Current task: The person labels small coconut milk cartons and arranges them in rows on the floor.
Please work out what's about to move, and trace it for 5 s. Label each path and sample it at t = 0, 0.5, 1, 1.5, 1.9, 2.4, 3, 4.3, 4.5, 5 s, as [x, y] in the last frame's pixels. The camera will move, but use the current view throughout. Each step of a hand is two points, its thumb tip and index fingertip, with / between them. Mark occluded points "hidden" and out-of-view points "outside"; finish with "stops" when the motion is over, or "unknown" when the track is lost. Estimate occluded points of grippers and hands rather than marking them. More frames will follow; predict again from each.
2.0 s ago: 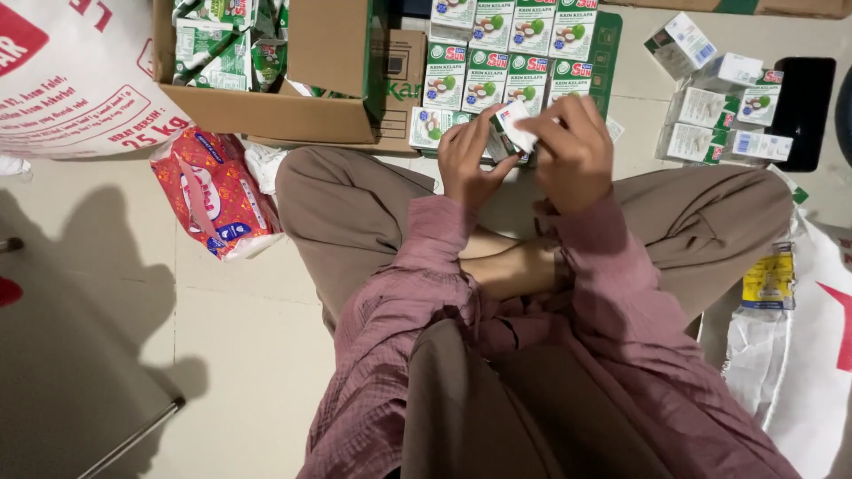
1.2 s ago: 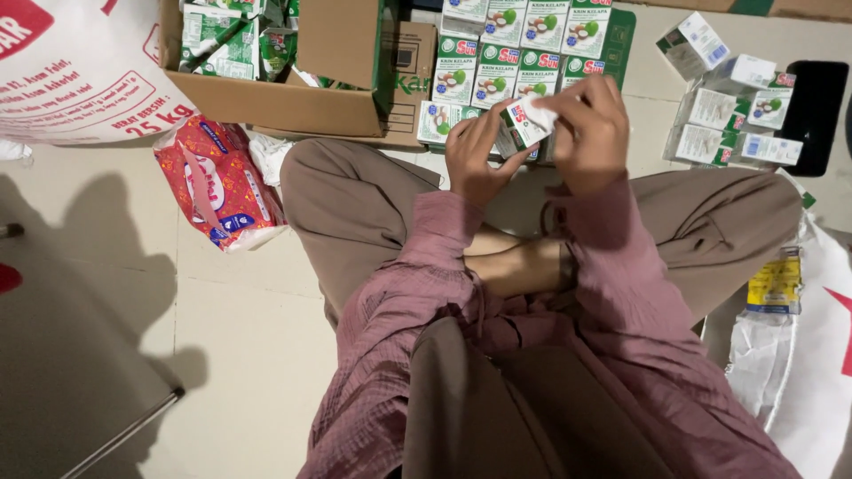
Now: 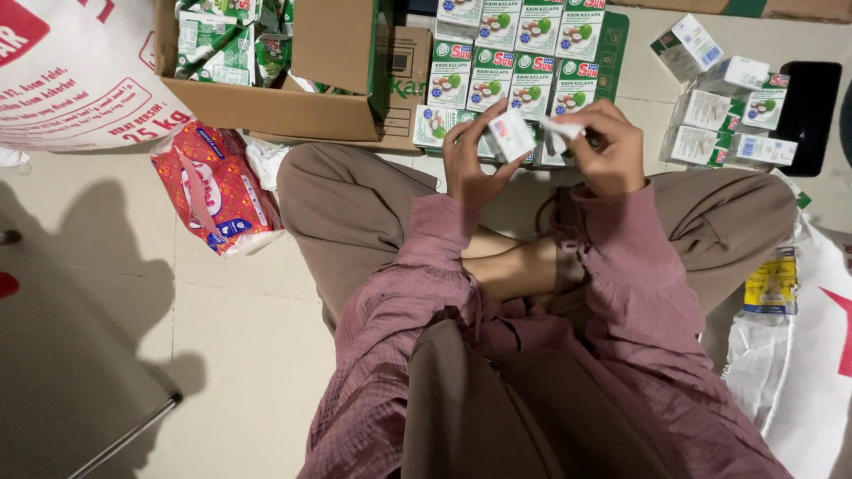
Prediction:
folded white tissue: [560, 130] [516, 161] [541, 134] [539, 127] [504, 145] [500, 139] [511, 141] [540, 116] [508, 148] [495, 142]
right hand: [567, 128]/[558, 119] [527, 150]/[506, 158] [565, 131]/[535, 138] [562, 124]/[532, 121] [512, 132]/[489, 146] [513, 125]/[487, 145] [536, 130]/[497, 129] [552, 117]/[533, 113] [514, 151]/[501, 141] [513, 139]/[484, 136]

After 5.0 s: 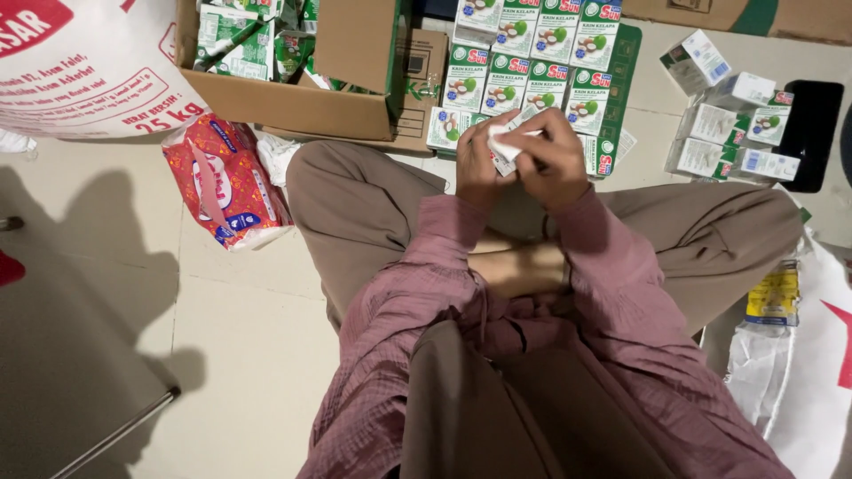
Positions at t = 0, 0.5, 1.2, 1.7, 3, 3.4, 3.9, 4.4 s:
small green and white coconut cream carton: [515, 141] [517, 136] [513, 125] [515, 136] [503, 130] [516, 134] [524, 134] [526, 127]
folded white tissue: [506, 144] [540, 109] [549, 103] [555, 121] [557, 135] [523, 141] [507, 160] [512, 156]
left hand: [534, 151]/[504, 124] [532, 152]/[506, 117] [525, 149]/[502, 100] [530, 163]/[511, 111] [520, 148]/[484, 111] [527, 152]/[502, 119] [521, 142]/[504, 118] [512, 133]/[508, 113]
right hand: [524, 142]/[495, 137] [560, 116]/[534, 97] [550, 112]/[542, 96] [554, 126]/[548, 111] [556, 130]/[548, 123] [539, 139]/[516, 131] [520, 159]/[495, 149] [518, 155]/[498, 143]

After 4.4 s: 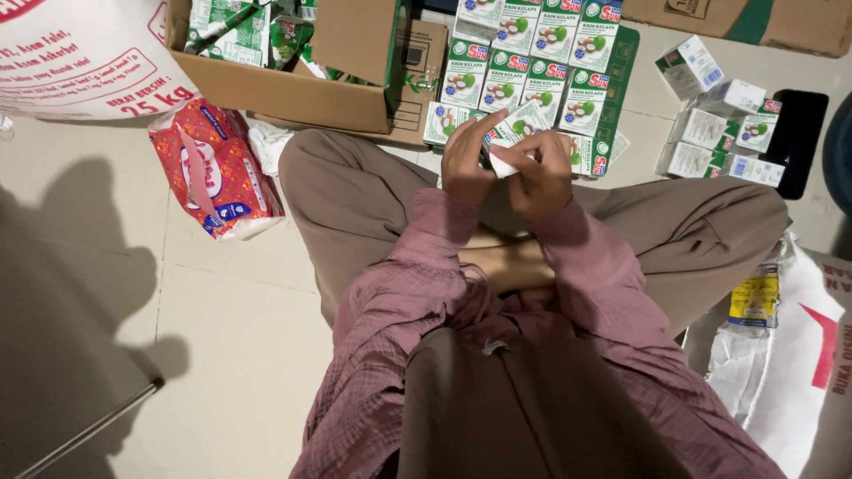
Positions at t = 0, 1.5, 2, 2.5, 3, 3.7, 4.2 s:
folded white tissue: [503, 161] [503, 130] [497, 130] [500, 135] [506, 141] [523, 134] [543, 131]
left hand: [504, 137]/[500, 117] [515, 139]/[498, 114] [503, 163]/[493, 109] [483, 172]/[479, 99] [499, 144]/[483, 99] [521, 141]/[502, 114] [528, 148]/[492, 103]
right hand: [509, 160]/[490, 148] [507, 157]/[491, 127] [496, 164]/[486, 121] [477, 172]/[478, 125] [494, 163]/[483, 142] [497, 181]/[501, 133] [516, 171]/[522, 119]

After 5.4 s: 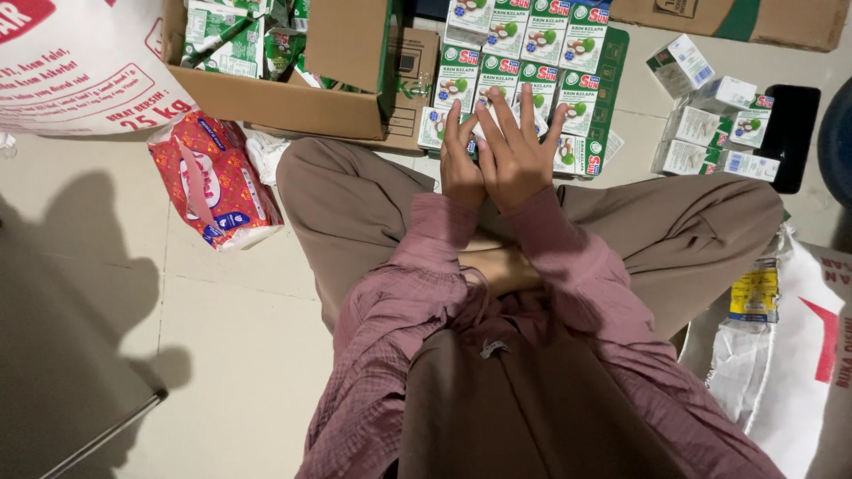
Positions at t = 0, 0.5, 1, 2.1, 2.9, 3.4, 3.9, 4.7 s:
folded white tissue: [490, 128] [500, 128] [529, 115] [548, 138] [521, 146] [520, 139] [479, 155] [499, 171]
left hand: [480, 137]/[456, 104] [471, 138]/[464, 105] [521, 142]/[479, 110] [522, 148]/[484, 108] [513, 151]/[480, 110] [517, 148]/[480, 111] [506, 144]/[472, 106] [498, 153]/[500, 127]
right hand: [485, 131]/[479, 105] [483, 146]/[475, 120] [532, 122]/[521, 95] [563, 140]/[542, 131] [534, 150]/[517, 137] [545, 142]/[519, 132] [495, 163]/[473, 142] [512, 167]/[486, 179]

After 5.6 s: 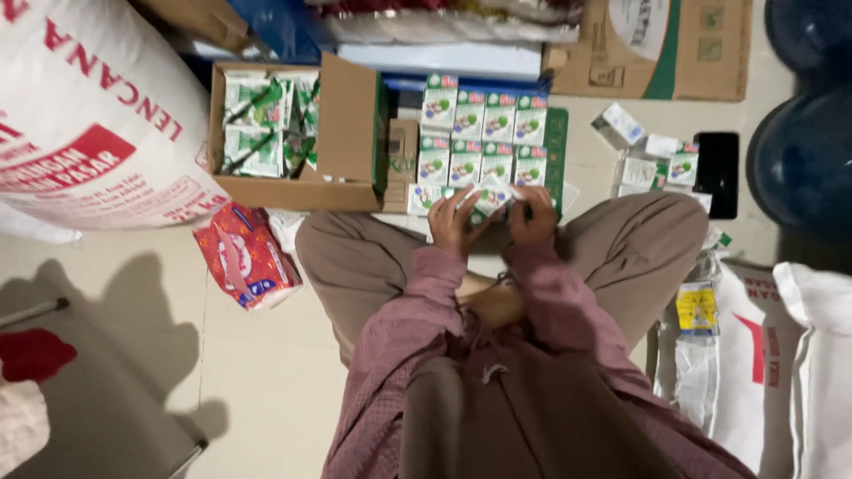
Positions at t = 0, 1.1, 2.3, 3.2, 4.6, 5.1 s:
small green and white coconut cream carton: [485, 200] [495, 183] [538, 180] stops
folded white tissue: [516, 193] hidden [542, 158] [564, 151] [592, 177] [609, 165]
left hand: [492, 214]/[478, 192] [495, 215]/[480, 199] [499, 204]/[449, 162] [492, 193]/[434, 157] [452, 188]/[455, 139] [434, 160]/[438, 130]
right hand: [520, 197]/[509, 186] [514, 200]/[509, 188] [548, 165]/[543, 154] [571, 165]/[566, 160] [583, 182]/[580, 190] [610, 172]/[603, 164]

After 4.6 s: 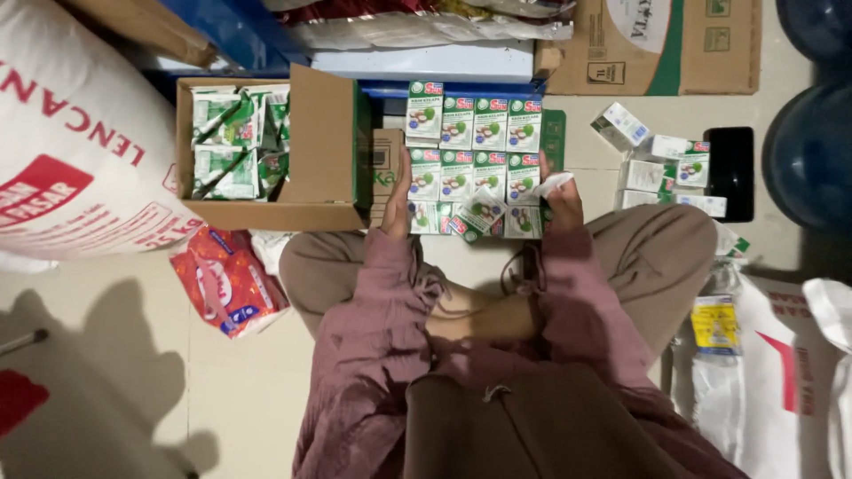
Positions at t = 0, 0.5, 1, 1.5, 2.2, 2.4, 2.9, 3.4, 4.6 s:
small green and white coconut cream carton: [477, 216] [477, 216] [477, 216] [477, 216] [477, 216] [477, 216] [478, 167] [471, 164] [467, 160]
folded white tissue: [554, 184] [572, 171] [566, 164] [579, 119] [578, 128] [577, 124] [491, 151] [490, 142] [492, 140]
left hand: [406, 200]/[411, 152] [395, 172]/[402, 142] [376, 158]/[406, 153] [384, 118]/[408, 95] [393, 111]/[404, 87] [396, 122]/[405, 94] [488, 207]/[462, 165] [483, 184]/[462, 149] [482, 178]/[463, 144]
right hand: [544, 189]/[543, 196] [573, 178]/[567, 170] [573, 165]/[568, 160] [577, 118]/[577, 114] [573, 126]/[571, 128] [574, 123]/[569, 124] [506, 166]/[485, 153] [489, 161]/[484, 138] [479, 159]/[484, 138]

